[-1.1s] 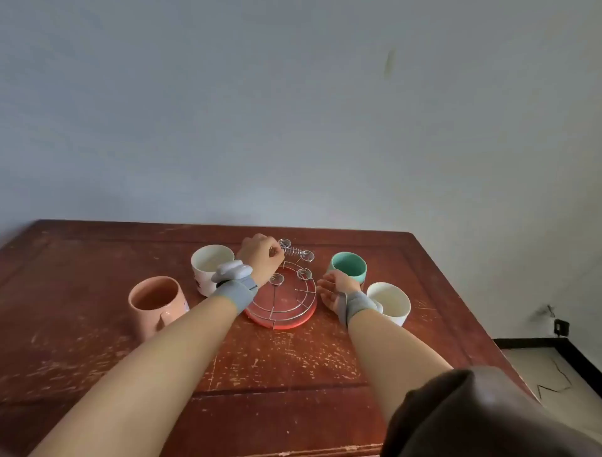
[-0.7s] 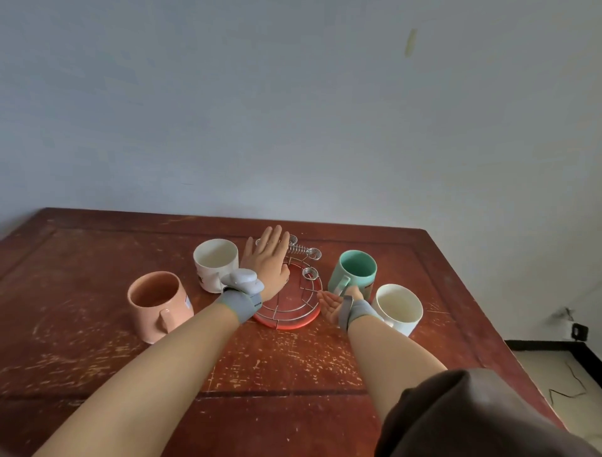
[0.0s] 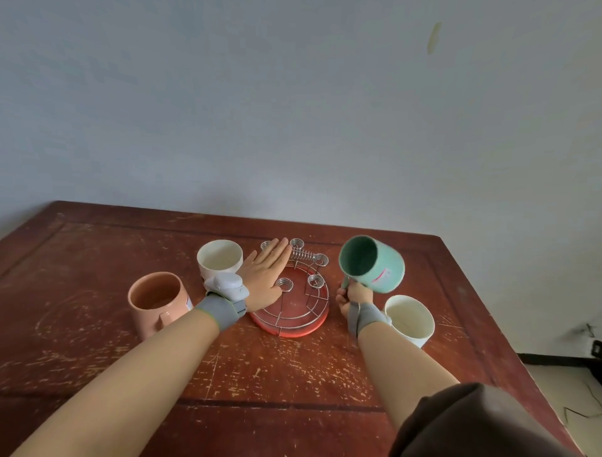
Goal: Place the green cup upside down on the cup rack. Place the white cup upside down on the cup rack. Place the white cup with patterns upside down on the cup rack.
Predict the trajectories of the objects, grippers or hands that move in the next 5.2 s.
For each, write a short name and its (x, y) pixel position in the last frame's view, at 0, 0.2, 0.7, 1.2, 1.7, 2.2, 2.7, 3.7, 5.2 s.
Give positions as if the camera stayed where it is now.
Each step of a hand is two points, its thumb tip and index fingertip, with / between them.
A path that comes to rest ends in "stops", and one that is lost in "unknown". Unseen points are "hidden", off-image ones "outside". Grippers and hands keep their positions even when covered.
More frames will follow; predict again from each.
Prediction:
green cup: (372, 264) (355, 243) (331, 266) (332, 277) (326, 262) stops
plain white cup: (409, 320) (409, 320) (409, 320) (409, 320) (409, 320) (396, 306) (324, 280) (315, 303) (303, 308)
left hand: (274, 280)/(289, 241) (275, 282)/(289, 242) (277, 277)/(287, 239) (274, 277)/(278, 238) (275, 277)/(277, 239) (269, 278)/(279, 240) (269, 278)/(279, 239) (263, 278)/(279, 242) (208, 306)/(224, 315)
right hand: (347, 289)/(344, 283) (358, 273)/(369, 273) (343, 290)/(348, 287) (340, 300)/(346, 298) (377, 339)/(360, 334) (375, 341)/(377, 329) (355, 310)/(352, 298) (342, 322)/(342, 312) (318, 253)/(308, 261)

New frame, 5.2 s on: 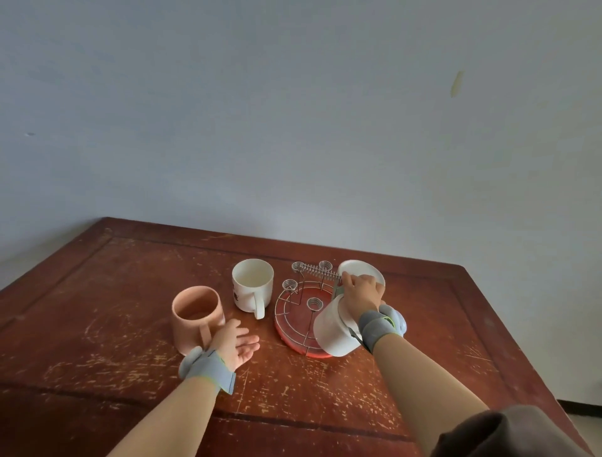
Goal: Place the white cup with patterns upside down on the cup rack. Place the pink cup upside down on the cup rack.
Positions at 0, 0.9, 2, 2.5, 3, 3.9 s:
white patterned cup: (253, 285) (279, 250) (295, 276) stops
pink cup: (198, 318) (198, 318) (198, 318) (203, 309) (265, 275) (275, 301)
left hand: (241, 323)/(254, 333) (254, 280)/(254, 271) (221, 347)/(245, 339) (225, 324)/(226, 316) (248, 300)/(248, 293) (252, 303)/(249, 281)

